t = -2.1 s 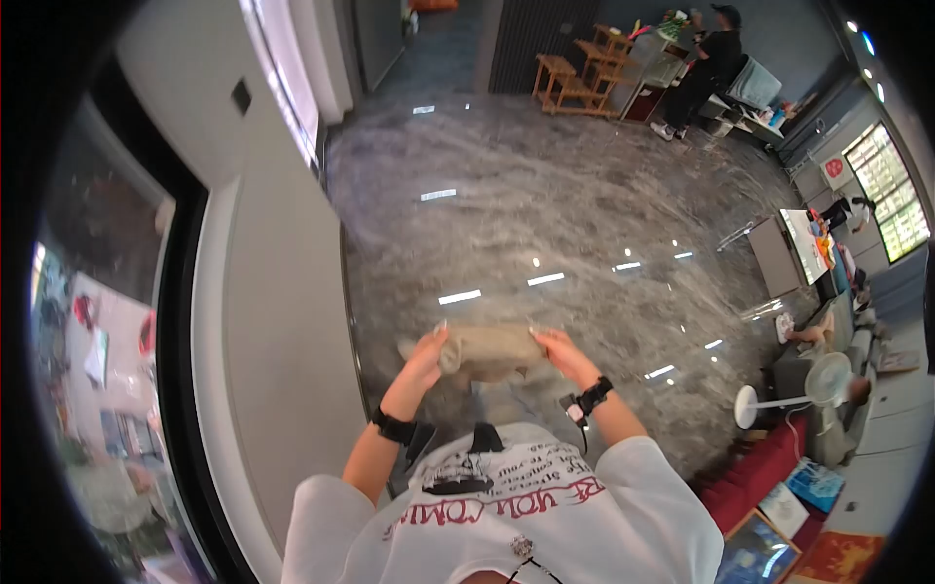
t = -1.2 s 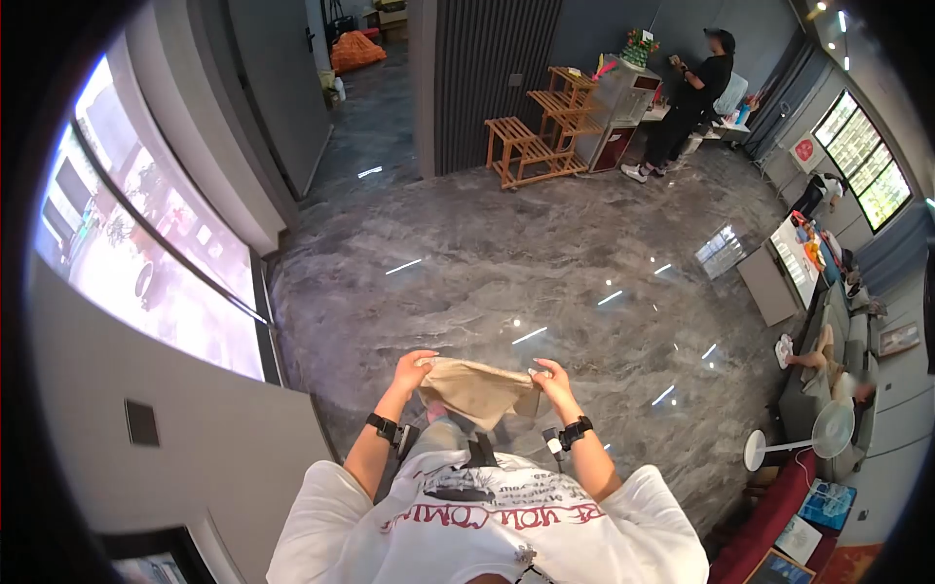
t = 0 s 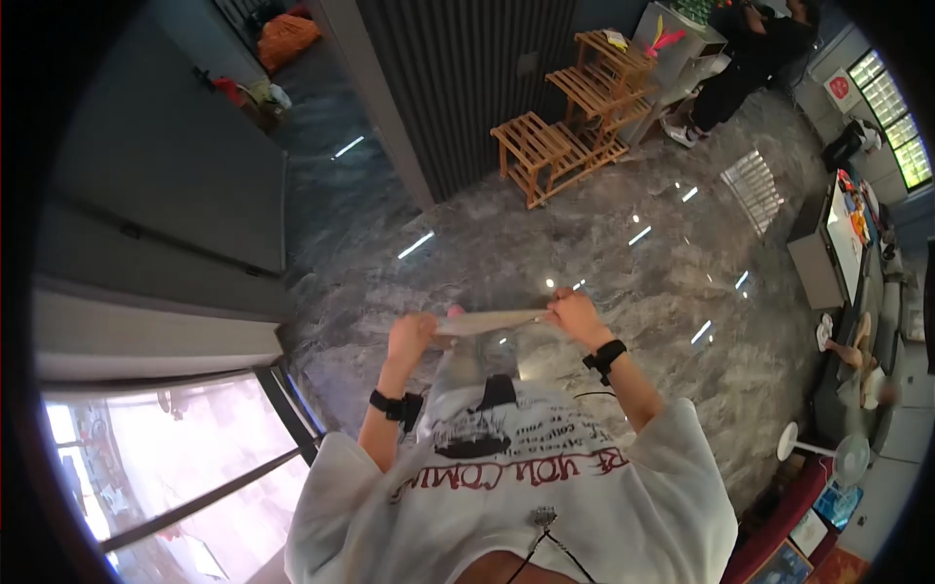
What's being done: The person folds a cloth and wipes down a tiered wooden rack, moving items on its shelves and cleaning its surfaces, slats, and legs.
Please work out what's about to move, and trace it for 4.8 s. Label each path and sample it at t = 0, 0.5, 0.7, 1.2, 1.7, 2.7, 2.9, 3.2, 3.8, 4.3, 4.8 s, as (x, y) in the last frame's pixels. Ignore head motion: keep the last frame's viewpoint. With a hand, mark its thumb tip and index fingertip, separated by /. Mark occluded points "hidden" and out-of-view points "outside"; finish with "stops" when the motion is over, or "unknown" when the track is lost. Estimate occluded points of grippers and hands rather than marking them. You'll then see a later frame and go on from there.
beige cleaning cloth: (491, 321) (511, 214) (527, 175) (522, 132) (523, 148) (524, 143) (524, 144) (523, 142) (525, 142) (524, 136) (524, 144)
left hand: (434, 320)/(431, 312) (460, 196)/(459, 196) (480, 159)/(479, 159) (515, 150)/(495, 137) (527, 155)/(513, 138) (525, 141)/(510, 125) (524, 142)/(511, 126) (524, 140)/(512, 124) (526, 136)/(513, 122) (523, 142)/(511, 126) (518, 138)/(499, 127)
right hand: (542, 321)/(551, 314) (576, 219)/(577, 210) (588, 169)/(589, 161) (539, 131)/(538, 115) (591, 62)/(580, 75) (530, 136)/(530, 123) (531, 139)/(531, 126) (541, 104)/(539, 112) (581, 47)/(590, 62) (532, 124)/(530, 115) (532, 141)/(535, 128)

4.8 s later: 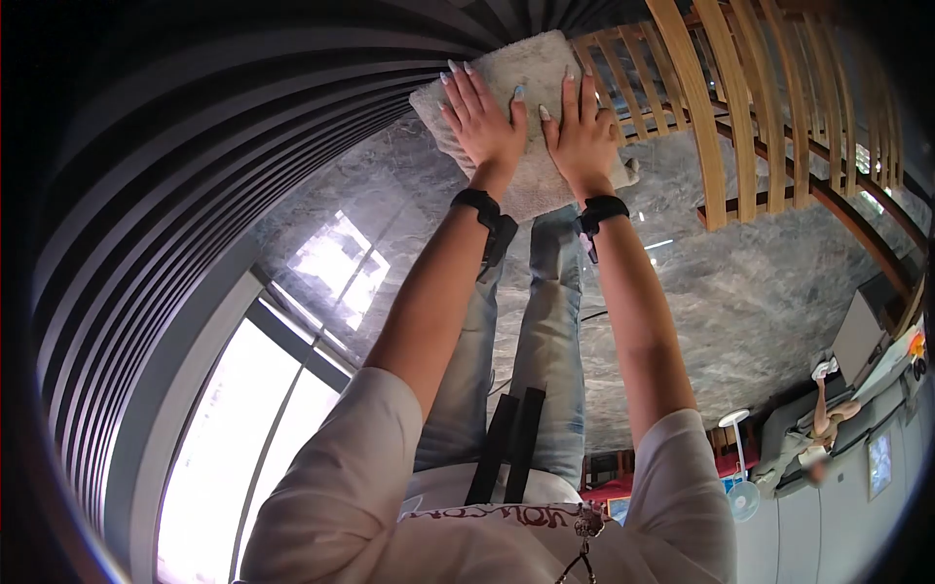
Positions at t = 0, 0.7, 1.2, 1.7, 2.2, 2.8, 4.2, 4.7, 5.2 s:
beige cleaning cloth: (526, 124) (537, 120) (533, 115) (538, 141) (567, 224) (517, 108) (529, 124) (531, 135) (523, 129)
left hand: (519, 94)/(469, 66) (544, 148)/(519, 108) (519, 114)/(515, 72) (516, 152)/(509, 141) (494, 317)/(481, 298) (463, 117)/(413, 135) (445, 165)/(489, 151) (462, 153)/(466, 150) (442, 143)/(440, 140)
right hand: (551, 112)/(569, 75) (552, 112)/(568, 77) (548, 113)/(561, 75) (549, 99)/(541, 66) (580, 274)/(608, 240) (545, 98)/(595, 67) (513, 231)/(510, 194) (520, 258)/(515, 222) (574, 77)/(584, 84)

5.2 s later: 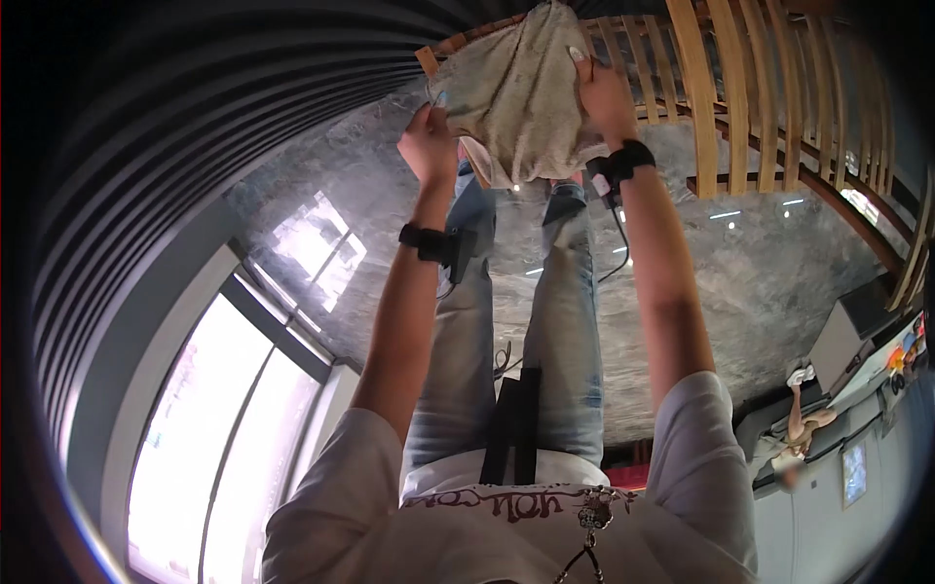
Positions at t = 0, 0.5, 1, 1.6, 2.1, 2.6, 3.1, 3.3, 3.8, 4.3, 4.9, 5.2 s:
beige cleaning cloth: (519, 99) (547, 194) (527, 330) (507, 324) (508, 92) (520, 93) (521, 107) (531, 117) (531, 107) (579, 477) (693, 359) (741, 332)
left hand: (437, 106)/(434, 104) (409, 242)/(420, 247) (378, 402)/(391, 398) (377, 398)/(371, 385) (513, 101)/(466, 60) (521, 97)/(496, 58) (511, 95)/(492, 61) (488, 85)/(448, 57) (459, 109)/(447, 101) (547, 496)/(553, 494) (643, 451)/(641, 454) (675, 433)/(666, 422)
right hand: (574, 55)/(583, 64) (682, 233)/(667, 228) (738, 394)/(718, 355) (731, 351)/(734, 331) (541, 89)/(553, 53) (544, 80)/(566, 46) outside unknown

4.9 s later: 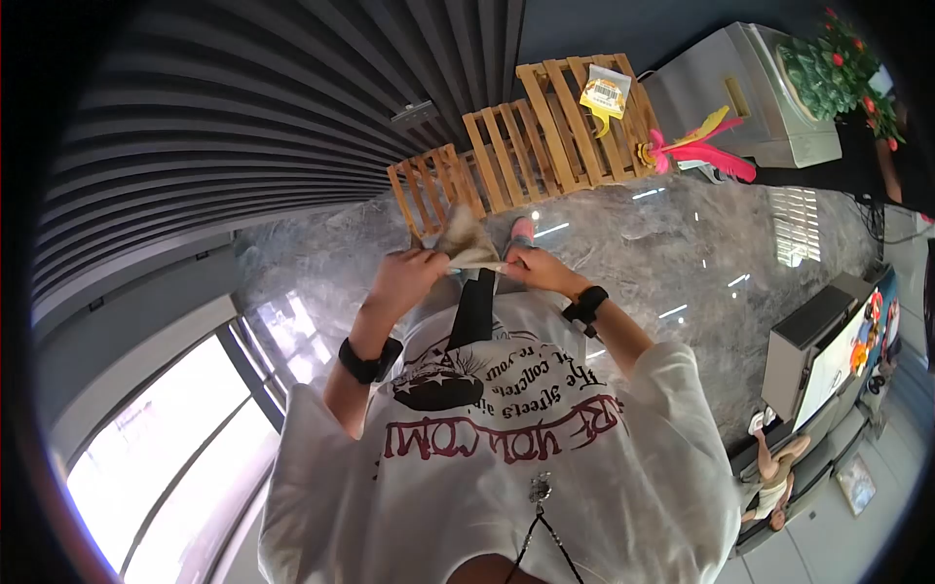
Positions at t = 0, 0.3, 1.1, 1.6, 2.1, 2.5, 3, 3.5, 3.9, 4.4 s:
beige cleaning cloth: (470, 245) (491, 230) (507, 144) (500, 153) (501, 150) (502, 149) (512, 152) (511, 153) (511, 162) (506, 172)
left hand: (443, 270)/(438, 264) (455, 260)/(448, 253) (507, 158)/(499, 130) (519, 147)/(525, 123) (525, 145)/(524, 112) (520, 149)/(517, 120) (521, 155)/(514, 121) (530, 156)/(524, 119) (528, 202)/(540, 178) (519, 199)/(534, 188)
right hand: (506, 268)/(512, 261) (535, 232)/(540, 226) (516, 170)/(531, 146) (516, 172)/(533, 153) (517, 172)/(534, 151) (516, 168)/(539, 148) (507, 197)/(512, 169) (545, 130)/(543, 86) (546, 128)/(543, 85) unknown

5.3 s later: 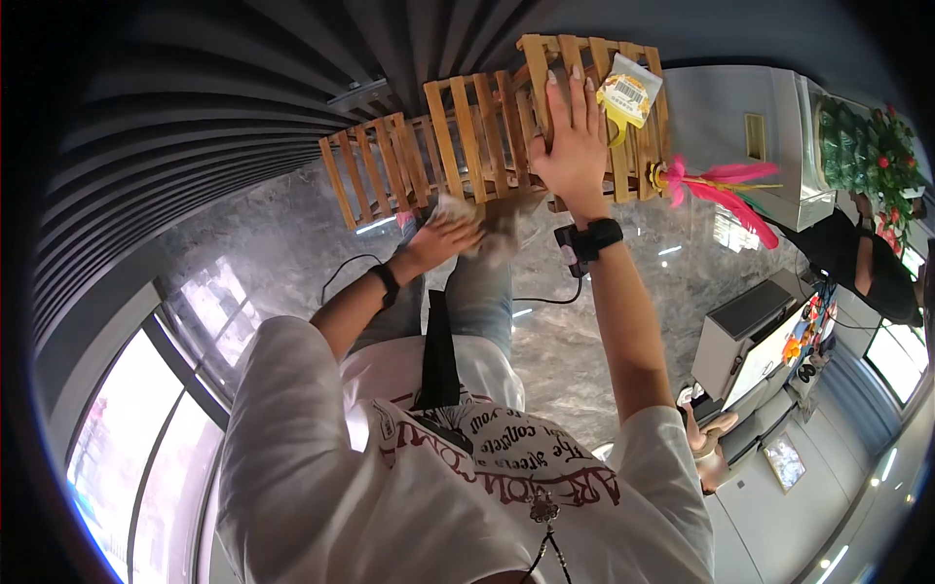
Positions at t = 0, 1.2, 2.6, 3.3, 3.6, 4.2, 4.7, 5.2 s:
beige cleaning cloth: (482, 223) (473, 170) (591, 257) (678, 227) (651, 232) (629, 280) (682, 225) (675, 193)
pink feather shuttlecock: (709, 187) (709, 187) (709, 187) (621, 171) (431, 139) (453, 99) stops
yellow and white pouch: (628, 92) (628, 92) (628, 92) (628, 92) (628, 92) (628, 92) (631, 102) (621, 135)
left hand: (459, 240)/(482, 229) (470, 200)/(498, 193) (598, 236)/(626, 190) (637, 197)/(622, 184) (456, 133)/(438, 121) (455, 146)/(430, 136) (618, 100)/(593, 65) (596, 145)/(570, 142)
right hand: (544, 131)/(553, 77) (547, 131)/(560, 78) (622, 260)/(621, 238) (720, 213)/(696, 193) (699, 217)/(674, 199) (679, 285)/(669, 260) (730, 227)/(718, 200) (718, 184)/(699, 165)

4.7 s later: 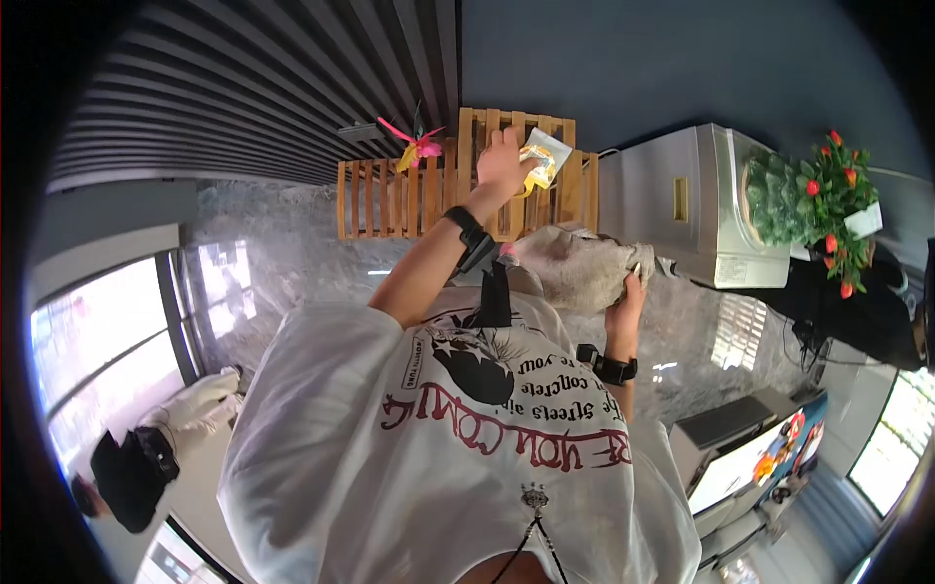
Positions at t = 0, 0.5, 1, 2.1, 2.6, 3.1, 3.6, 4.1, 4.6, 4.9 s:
beige cleaning cloth: (581, 267) (581, 241) (575, 246) (558, 262) (538, 231) (543, 172) (521, 167) (516, 165) (513, 167) (516, 179)
yellow and white pouch: (544, 158) (530, 184) (529, 183) (433, 186) stops
left hand: (535, 157)/(515, 127) (509, 191)/(491, 188) (518, 196)/(497, 179) (437, 227)/(434, 215) (456, 224)/(447, 219) (490, 122)/(485, 101) (522, 160)/(505, 125) (509, 206)/(506, 156) (504, 192)/(490, 148) (502, 187)/(488, 146)
right hand: (629, 270)/(626, 250) (623, 232)/(611, 218) (608, 245)/(602, 228) (575, 263)/(579, 257) (583, 237)/(616, 249) (597, 143)/(639, 120) (549, 137)/(586, 140) (514, 163)/(521, 126) (514, 163)/(525, 129) (514, 216)/(524, 178)

